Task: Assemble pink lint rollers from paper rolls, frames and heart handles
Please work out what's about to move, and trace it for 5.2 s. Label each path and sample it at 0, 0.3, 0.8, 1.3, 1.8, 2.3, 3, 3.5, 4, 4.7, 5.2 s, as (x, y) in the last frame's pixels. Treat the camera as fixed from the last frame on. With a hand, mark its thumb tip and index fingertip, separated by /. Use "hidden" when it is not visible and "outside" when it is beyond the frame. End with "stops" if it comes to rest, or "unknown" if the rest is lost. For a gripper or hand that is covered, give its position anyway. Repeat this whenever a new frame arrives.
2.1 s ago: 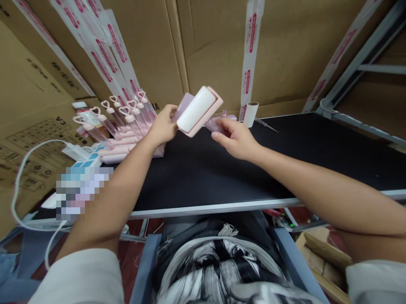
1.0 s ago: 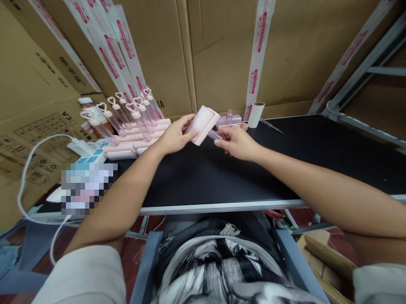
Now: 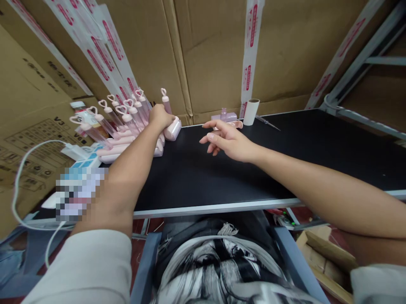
translucent pink handle tube: (224, 115) (224, 115) (224, 115) (224, 116) (211, 137) (199, 137) (195, 122) (197, 129) (198, 133) (198, 136) (196, 135)
pink heart handle cap: hidden hidden hidden hidden (219, 143) (213, 133) (213, 127) (214, 130) (213, 134) (211, 138) (209, 138)
round pink end cap: hidden hidden (231, 131) (231, 133) (220, 148) (216, 153) stops
right hand: (202, 137)/(203, 130) (204, 148)/(203, 146) (238, 118)/(233, 117) (230, 131)/(232, 131) (219, 146)/(223, 148) (210, 133)/(218, 135) (210, 131)/(221, 129) (209, 135)/(208, 137) (210, 138)/(214, 144) (206, 141)/(215, 149) (204, 135)/(204, 143)

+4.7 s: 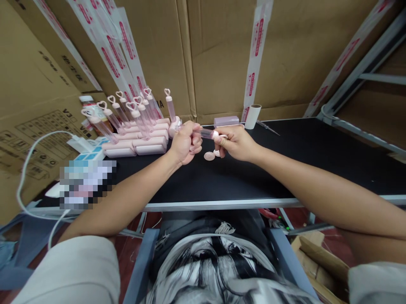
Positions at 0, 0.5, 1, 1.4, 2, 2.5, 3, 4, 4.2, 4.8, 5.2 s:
white paper roll: (252, 117) (252, 117) (252, 117) (252, 117) (252, 117) (251, 118) (247, 108) (222, 126) (221, 128) (219, 128) (216, 131)
pink roller frame: (230, 128) (230, 128) (229, 129) (229, 129) (221, 136) stops
translucent pink handle tube: (204, 133) (202, 133) (186, 127) (191, 146) (192, 146) hidden hidden hidden hidden hidden hidden
pink heart handle cap: (217, 136) (213, 136) (177, 153) (178, 165) stops
round pink end cap: (209, 156) (209, 156) (209, 156) (209, 156) (209, 156) (209, 156) (210, 156) (210, 143) stops
left hand: (201, 120)/(197, 132) (202, 117)/(195, 131) (198, 126)/(188, 127) (198, 149)/(191, 148) (196, 150)/(191, 145) (207, 151)/(205, 147) (209, 158)/(208, 158) (210, 150)/(211, 130) (215, 153)/(214, 129) (215, 145)/(210, 120) (216, 139)/(215, 121)
right hand: (211, 139)/(218, 148) (210, 133)/(208, 142) (241, 121)/(237, 122) (238, 132)/(238, 131) (230, 136)/(230, 138) (251, 117)/(254, 106) (250, 106)/(250, 103) (227, 113)/(237, 118) (224, 117)/(233, 120) (224, 112)/(232, 121) (223, 115)/(223, 126)

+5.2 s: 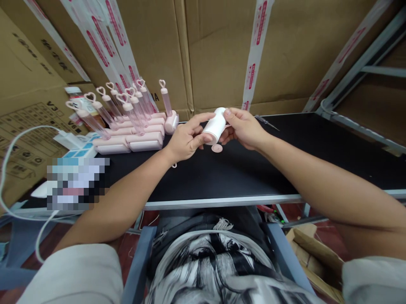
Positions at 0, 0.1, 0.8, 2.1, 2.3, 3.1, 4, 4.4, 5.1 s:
white paper roll: (216, 126) (216, 126) (196, 115) (207, 133) (207, 134) (206, 135) (198, 123) (194, 120) (209, 130)
pink roller frame: (221, 130) (221, 130) (221, 130) (221, 130) (221, 130) (221, 130) (221, 130) (219, 132) (219, 143)
round pink end cap: (217, 149) (217, 149) (217, 149) (215, 126) (216, 127) (215, 128) hidden hidden hidden
left hand: (215, 135)/(213, 116) (213, 129)/(217, 116) (205, 129)/(200, 122) (212, 148)/(205, 140) (211, 148)/(203, 141) (208, 148)/(202, 141) (210, 125)/(201, 125) (204, 115)/(195, 124) (213, 123)/(209, 134)
right hand: (223, 109)/(222, 121) (222, 108)/(221, 122) (214, 152)/(212, 149) (212, 135)/(221, 135) (214, 136)/(221, 138) (215, 136)/(217, 137) (230, 119)/(230, 108) (232, 126)/(232, 128) (221, 114)/(224, 128)

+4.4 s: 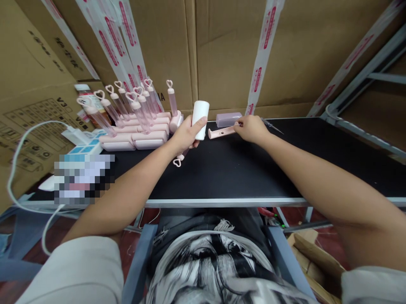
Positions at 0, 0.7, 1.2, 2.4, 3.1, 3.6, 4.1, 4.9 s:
white paper roll: (200, 120) (214, 130) (216, 134) (214, 143) (218, 142) (220, 143) (221, 143) (231, 134)
pink roller frame: (223, 133) (225, 143) (227, 144) (230, 144) (234, 142) (227, 146) (228, 146) (220, 133)
left hand: (210, 116)/(201, 124) (219, 123)/(213, 134) (225, 130)/(218, 135) (222, 136)/(216, 126) (225, 134)/(219, 126) (230, 139)/(223, 114) (231, 146)/(222, 109) (217, 127)/(209, 118)
right hand: (236, 127)/(236, 130) (227, 115)/(229, 129) (230, 114)/(228, 129) (230, 114)/(223, 131) (232, 111)/(230, 128) (229, 112)/(227, 127) (234, 116)/(226, 129) (224, 127)/(216, 125)

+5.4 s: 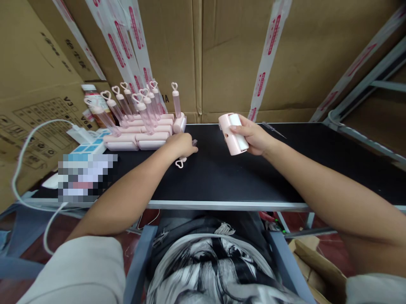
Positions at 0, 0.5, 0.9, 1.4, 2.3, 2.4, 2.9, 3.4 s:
translucent purple roller cover: (222, 123) (222, 123) (222, 123) (226, 122) (229, 122) (227, 121) (237, 121) (230, 127)
white paper roll: (239, 133) (243, 129) (241, 132) (236, 135) (220, 137) (220, 137) (222, 129) (221, 132)
pink roller frame: (229, 135) (233, 132) (231, 134) (227, 138) (212, 140) (213, 140) (214, 132) (213, 134)
translucent pink handle tube: (192, 145) (219, 136) (219, 138) (217, 141) (204, 142) (202, 142) (203, 135) (202, 137)
left hand: (197, 149)/(190, 148) (221, 143)/(217, 144) (221, 142)/(216, 147) (219, 144)/(213, 150) (210, 143)/(201, 149) (209, 148)/(202, 146) (204, 143)/(200, 138) (203, 143)/(200, 139)
right hand: (227, 129)/(227, 120) (231, 123)/(231, 114) (230, 126)/(230, 116) (223, 131)/(226, 121) (233, 126)/(232, 114) (231, 127)/(230, 114) (236, 123)/(235, 114) (229, 130)/(227, 120)

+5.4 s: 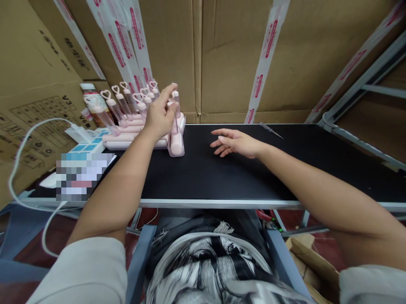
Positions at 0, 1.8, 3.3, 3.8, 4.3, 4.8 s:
translucent purple roller cover: (176, 149) (176, 142) (237, 122) (238, 123) (240, 122) (244, 120)
white paper roll: hidden hidden (204, 117) (208, 119) (245, 115) (217, 135)
pink roller frame: (176, 142) (174, 136) (196, 117) (200, 118) (233, 114) (209, 142)
translucent pink handle tube: (174, 124) (172, 118) (176, 107) (179, 107) (212, 116) (193, 155)
pink heart handle cap: (171, 103) (170, 101) (158, 97) (162, 100) (188, 116) (177, 165)
left hand: (183, 105)/(178, 88) (178, 107)/(167, 94) (192, 103)/(190, 113) (197, 105)/(194, 113) (183, 95)/(188, 100) (214, 120)/(211, 126)
right hand: (216, 139)/(211, 135) (221, 137)/(219, 133) (239, 125)/(237, 115) (236, 122)/(236, 112) (235, 116)/(233, 106) (211, 147)/(209, 129)

